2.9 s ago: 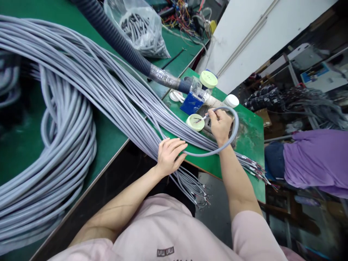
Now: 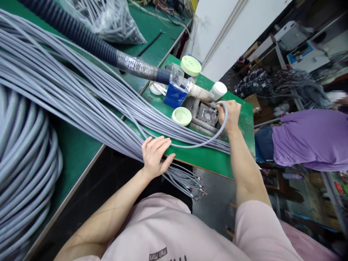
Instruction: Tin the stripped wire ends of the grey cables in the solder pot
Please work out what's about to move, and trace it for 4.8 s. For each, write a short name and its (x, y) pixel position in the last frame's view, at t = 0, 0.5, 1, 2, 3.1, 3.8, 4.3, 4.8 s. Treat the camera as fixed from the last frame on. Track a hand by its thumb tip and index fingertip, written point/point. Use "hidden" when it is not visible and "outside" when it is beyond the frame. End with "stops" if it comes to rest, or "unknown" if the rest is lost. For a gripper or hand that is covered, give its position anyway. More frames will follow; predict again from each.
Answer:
grey cable with stripped wire ends: (200, 145) (210, 168) (189, 226) (183, 220) (184, 219) (178, 215) (185, 214) (192, 202)
left hand: (172, 153)/(172, 143) (173, 154)/(171, 144) (193, 180)/(197, 180) (189, 194)/(195, 190) (185, 185)/(192, 184) (177, 176)/(173, 175) (174, 179)/(172, 178) (182, 165)/(180, 165)
right hand: (217, 105)/(215, 106) (231, 119)/(225, 115) (193, 198)/(184, 200) (180, 206)/(178, 213) (182, 201)/(175, 209) (172, 197)/(169, 203) (177, 180)/(173, 186) (183, 163)/(187, 168)

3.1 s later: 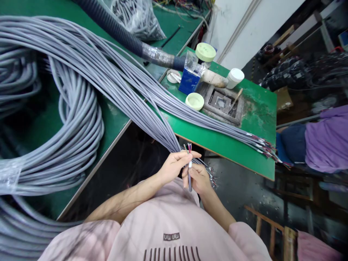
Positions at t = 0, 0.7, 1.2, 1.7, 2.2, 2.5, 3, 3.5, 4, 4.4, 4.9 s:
grey cable with stripped wire ends: (190, 183) (185, 179) (191, 177) (198, 169) (222, 151) (220, 148) (220, 148) (222, 150) (220, 147) (222, 148) (223, 160)
left hand: (193, 154)/(199, 158) (186, 146)/(183, 147) (183, 148)/(182, 149) (191, 136)/(189, 139) (190, 132)/(192, 130) (190, 133)/(192, 131) stops
right hand: (189, 168)/(183, 177) (181, 165)/(178, 172) (186, 150)/(183, 156) (192, 136)/(196, 142) (229, 104)/(232, 107) (227, 103)/(230, 106) (227, 104)/(229, 106) (231, 104)/(234, 107) (227, 104)/(228, 106) (229, 103)/(233, 105) (215, 114)/(214, 115)

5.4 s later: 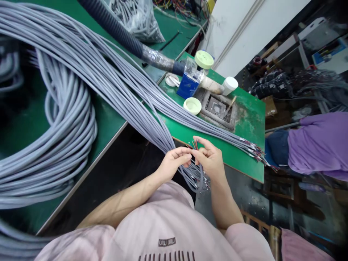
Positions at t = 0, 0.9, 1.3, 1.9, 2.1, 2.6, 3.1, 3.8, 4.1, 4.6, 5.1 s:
grey cable with stripped wire ends: (202, 180) (192, 189) (191, 191) (190, 191) (190, 191) (191, 191) (191, 191) (193, 190) (193, 189) (193, 187) (194, 186)
left hand: (193, 155)/(193, 153) (193, 155)/(188, 158) (193, 155)/(189, 158) (194, 155)/(189, 158) (193, 154)/(189, 155) (190, 156)/(186, 153) stops
right hand: (192, 151)/(192, 138) (190, 168)/(194, 147) (190, 167)/(193, 147) (190, 166)/(193, 148) (191, 165)/(194, 147) (191, 163)/(194, 147) (191, 163)/(193, 146) (190, 164)/(189, 152) (189, 164)/(187, 151) (190, 164)/(186, 153) (192, 164)/(190, 152)

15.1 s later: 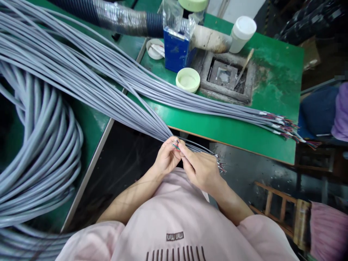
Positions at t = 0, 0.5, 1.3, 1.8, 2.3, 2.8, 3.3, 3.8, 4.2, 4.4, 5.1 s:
grey cable with stripped wire ends: (160, 122) (160, 121) (189, 180) (187, 178) (188, 178) (194, 184) (202, 182) (203, 181) (206, 177) (204, 177) (200, 174)
left hand: (177, 143)/(175, 147) (178, 143)/(177, 145) (179, 145)/(178, 145) (179, 146)/(177, 145) (179, 145)/(178, 146) (182, 144)/(182, 146) (191, 146)/(190, 150) (193, 142)/(191, 145) (195, 145)/(194, 143) (195, 145)/(196, 144) (189, 139)/(188, 140)
right hand: (185, 160)/(178, 143) (184, 159)/(180, 139) (184, 159)/(178, 145) (185, 157)/(177, 145) (188, 157)/(178, 146) (180, 160)/(184, 144) (196, 144)/(198, 151) (198, 146)/(201, 150) (201, 142)/(202, 148) (199, 142)/(200, 147) (191, 137)/(194, 145)

